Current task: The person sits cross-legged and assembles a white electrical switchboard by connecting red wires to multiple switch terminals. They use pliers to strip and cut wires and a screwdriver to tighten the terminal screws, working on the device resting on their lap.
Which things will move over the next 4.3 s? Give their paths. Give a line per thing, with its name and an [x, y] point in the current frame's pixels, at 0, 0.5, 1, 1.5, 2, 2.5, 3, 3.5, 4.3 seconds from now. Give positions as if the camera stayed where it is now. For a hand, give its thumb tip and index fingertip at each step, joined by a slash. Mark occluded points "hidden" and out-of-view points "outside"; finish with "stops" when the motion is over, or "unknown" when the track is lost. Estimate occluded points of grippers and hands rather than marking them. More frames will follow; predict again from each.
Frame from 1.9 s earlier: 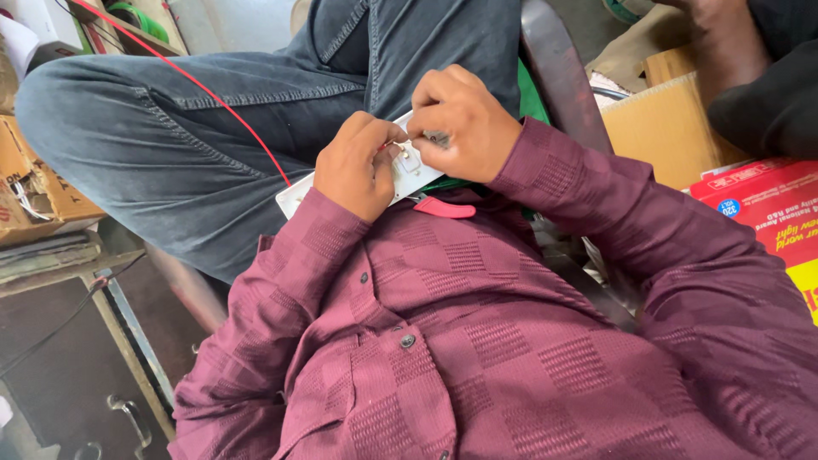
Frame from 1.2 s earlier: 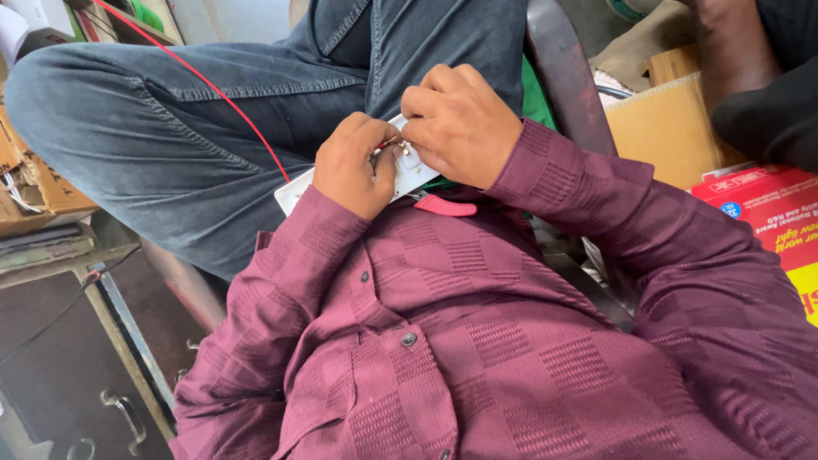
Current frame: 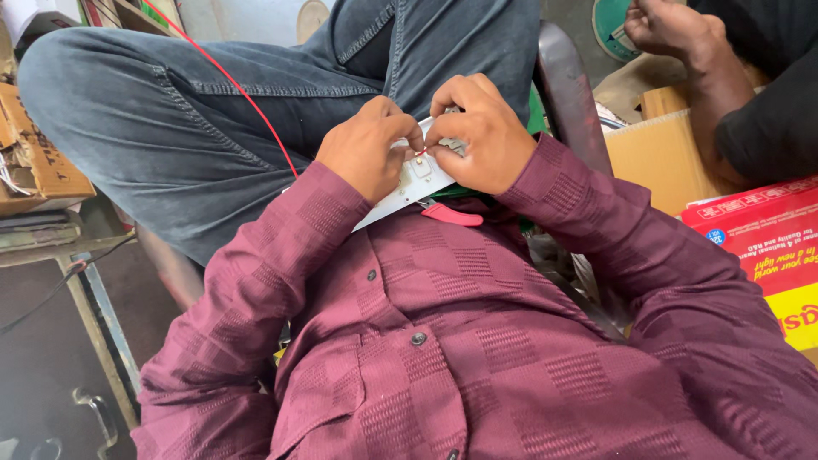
white electrical switchboard: [399, 176] [400, 176] [395, 158] [410, 148] stops
green and yellow screwdriver: hidden hidden [450, 186] [488, 87] [470, 116] [439, 107] [436, 105] [433, 108] [433, 119]
left hand: [403, 155]/[414, 145] [409, 149]/[414, 141] [398, 127]/[406, 119] [432, 119]/[442, 105] [435, 117]/[445, 104] [433, 117]/[444, 104] [432, 120]/[442, 107] [431, 122]/[442, 109] [428, 123]/[437, 111]
right hand: [438, 151]/[436, 144] [438, 153]/[443, 139] [482, 194]/[466, 177] [523, 68]/[533, 56] [489, 120]/[500, 99] [456, 111]/[460, 93] [463, 110]/[464, 94] [455, 110]/[464, 86] [451, 132]/[467, 106]

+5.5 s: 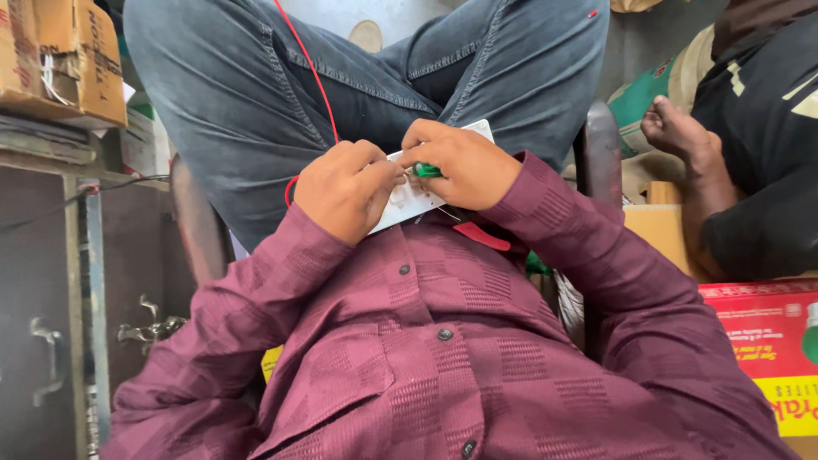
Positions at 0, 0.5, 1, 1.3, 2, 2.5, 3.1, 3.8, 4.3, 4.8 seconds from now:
green and yellow screwdriver: [428, 170] [404, 178] [405, 170] [404, 172] [407, 171] [412, 183] [410, 178] [406, 188] stops
left hand: [391, 183]/[397, 172] [383, 170]/[371, 176] [366, 183]/[375, 173] [382, 178]/[372, 181] [376, 176]/[384, 169] [381, 188]/[381, 184] [378, 191]/[385, 179] [380, 191]/[379, 184] stops
right hand: [416, 178]/[399, 169] [394, 185]/[402, 179] [393, 181]/[401, 174] [393, 185]/[408, 175] [394, 181]/[399, 173] [406, 185]/[398, 178] [408, 181]/[403, 175] [406, 191]/[407, 183] stops

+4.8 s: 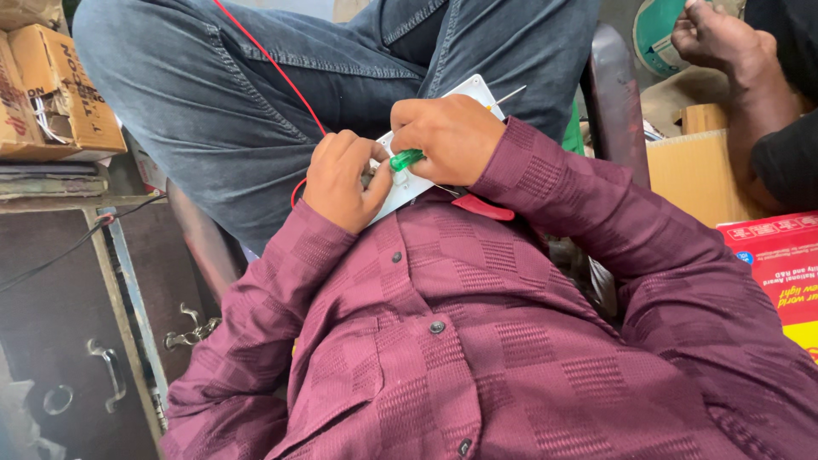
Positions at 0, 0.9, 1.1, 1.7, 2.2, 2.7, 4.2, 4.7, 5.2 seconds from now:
white electrical switchboard: [414, 162] [413, 164] [413, 163] [415, 160] [427, 136] [431, 135] [432, 129] [421, 135] [403, 143]
green and yellow screwdriver: [409, 158] [408, 162] [407, 160] [459, 92] [464, 136] [453, 140] [418, 132] [424, 109] [432, 115]
left hand: [386, 166]/[381, 160] [377, 171]/[381, 161] [383, 169]/[378, 167] [387, 172]/[390, 146] [410, 150]/[417, 134] [408, 147]/[421, 132] [405, 139]/[417, 124] [396, 122]/[400, 108] [366, 176]/[367, 167]
right hand: [410, 167]/[401, 156] [409, 168]/[404, 159] [408, 166]/[399, 156] [442, 113]/[434, 93] [483, 142]/[502, 98] [461, 143]/[473, 122] [453, 142]/[450, 133] [417, 118]/[425, 90] [406, 136]/[400, 126]

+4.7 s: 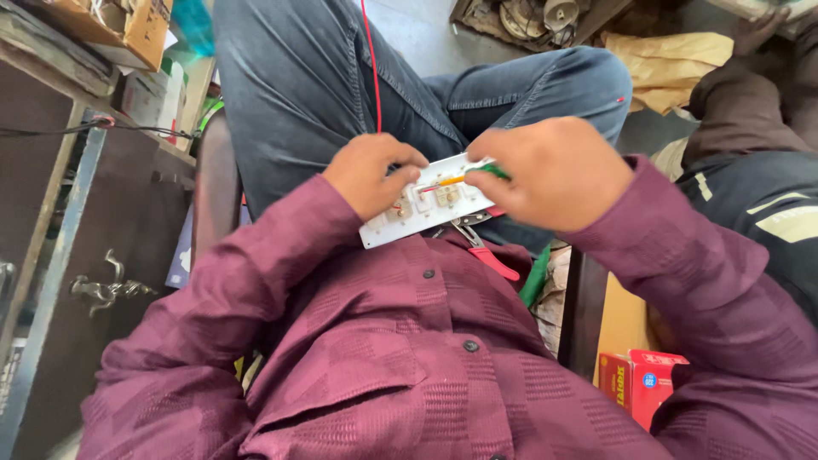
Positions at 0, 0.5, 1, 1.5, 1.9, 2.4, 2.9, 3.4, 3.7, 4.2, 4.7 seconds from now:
green and yellow screwdriver: [476, 175] [457, 183] [388, 207] [378, 203] [384, 201] [389, 205] [391, 199] [388, 206] [385, 214] [378, 218] [379, 218]
left hand: [417, 176]/[423, 166] [379, 207]/[384, 201] [358, 214]/[348, 210] [347, 190]/[333, 214] [347, 203]/[350, 200] [350, 203]/[334, 199] [350, 206]/[358, 202] [343, 216]/[354, 208] [355, 220]/[351, 215] [356, 220]/[350, 212] [338, 218]/[351, 205]
right hand: [468, 179]/[482, 163] [429, 190]/[427, 180] [368, 217]/[367, 209] [359, 214]/[372, 205] [359, 213]/[373, 206] [368, 212]/[373, 205] [372, 203]/[371, 197] [372, 212]/[371, 202] [373, 219]/[375, 210] [367, 224]/[373, 214] [368, 224]/[372, 214]

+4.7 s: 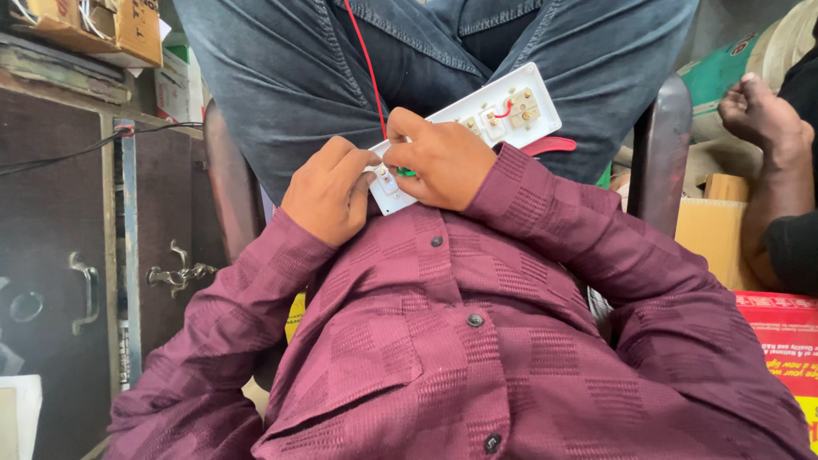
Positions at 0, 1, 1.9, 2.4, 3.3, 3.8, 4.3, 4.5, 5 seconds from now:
green and yellow screwdriver: [408, 171] [414, 169] [424, 161] [507, 146] [443, 142] [405, 157] [403, 155] [402, 154] [403, 143]
left hand: [364, 178]/[374, 162] [380, 177]/[380, 156] [383, 179]/[384, 152] [417, 174]/[407, 141] [420, 169]/[417, 149] [413, 164]/[411, 151] [399, 163]/[405, 151] [398, 163]/[406, 151] [406, 154]/[411, 143]
right hand: [397, 179]/[399, 168] [404, 174]/[399, 164] [407, 167]/[403, 158] [530, 149]/[574, 101] [444, 152]/[469, 115] [440, 165]/[417, 152] [414, 177]/[416, 155] [418, 161]/[443, 140] [413, 150]/[422, 123]

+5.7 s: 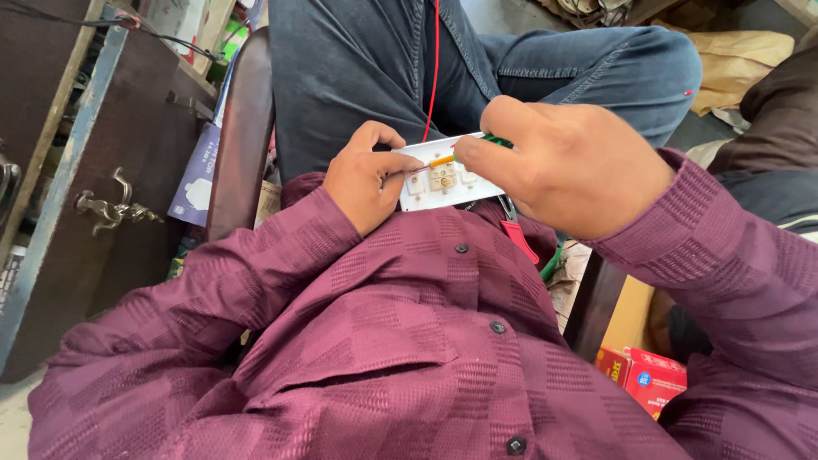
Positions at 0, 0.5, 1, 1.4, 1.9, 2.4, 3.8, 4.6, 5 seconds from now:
white electrical switchboard: [470, 170] [449, 169] [445, 174] [459, 167] [469, 160] [470, 165] [459, 121] [517, 130] [517, 130]
green and yellow screwdriver: [470, 149] [440, 159] [447, 156] [452, 154] [638, 211] [567, 197] [559, 151] [444, 182] [444, 182]
long red wire: [436, 70] [436, 70] [436, 70] [436, 70] [436, 70] [436, 70] hidden outside outside
left hand: [401, 173]/[419, 163] [399, 172]/[416, 162] [398, 173]/[414, 163] [396, 167]/[412, 156] [410, 162]/[413, 138] [460, 170]/[451, 148] unknown
right hand: [497, 172]/[470, 149] [466, 189]/[458, 173] [450, 172]/[445, 161] [465, 159]/[486, 136] [697, 196]/[655, 201] [536, 195]/[543, 190] [535, 152]/[527, 158] [454, 181]/[449, 135] [505, 167]/[516, 164]

